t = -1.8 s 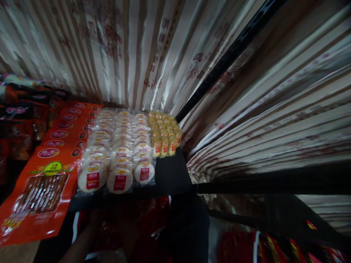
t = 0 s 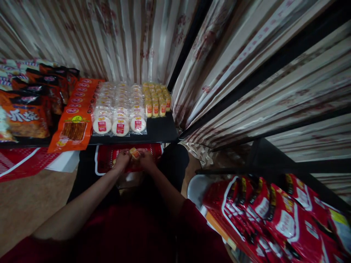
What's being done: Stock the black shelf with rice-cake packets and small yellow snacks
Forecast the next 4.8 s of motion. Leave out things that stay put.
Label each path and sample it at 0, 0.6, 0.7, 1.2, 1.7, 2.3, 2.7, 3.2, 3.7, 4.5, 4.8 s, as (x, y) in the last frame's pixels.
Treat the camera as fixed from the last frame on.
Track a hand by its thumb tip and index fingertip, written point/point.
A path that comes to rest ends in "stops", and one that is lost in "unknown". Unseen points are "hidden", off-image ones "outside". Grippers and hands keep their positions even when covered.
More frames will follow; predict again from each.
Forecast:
small yellow snack packet: (134, 153) (144, 155) (146, 154) (159, 137) (162, 128) (170, 118) (170, 114) (168, 110) stops
left hand: (133, 154)/(131, 150) (145, 153)/(141, 150) (146, 152)/(144, 148) (156, 138)/(159, 130) (161, 126)/(163, 119) (166, 116)/(170, 111) (163, 116)/(166, 112) stops
right hand: (136, 155)/(135, 151) (148, 156)/(146, 153) (152, 156)/(149, 152) (162, 142)/(163, 135) (164, 131)/(167, 124) (173, 120)/(178, 115) (172, 114)/(176, 111) (170, 112)/(169, 110) (170, 112)/(169, 108) (168, 117)/(169, 108) (169, 117)/(171, 108)

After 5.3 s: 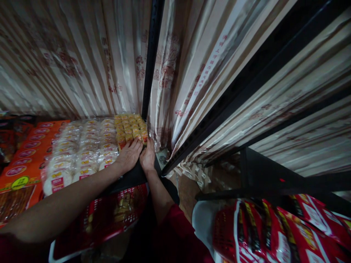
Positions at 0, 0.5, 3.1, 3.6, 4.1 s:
left hand: (138, 153)/(142, 144) (138, 154)/(141, 147) (103, 212)/(103, 211) unknown

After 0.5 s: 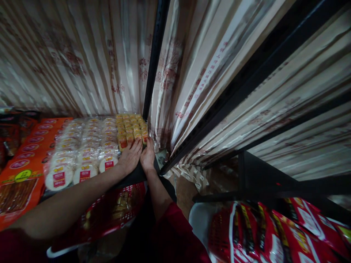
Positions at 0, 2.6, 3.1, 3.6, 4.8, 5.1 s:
small yellow snack packet: hidden hidden hidden (103, 200) (123, 205) (129, 201)
left hand: (138, 153)/(142, 146) (101, 209)/(101, 208) unknown

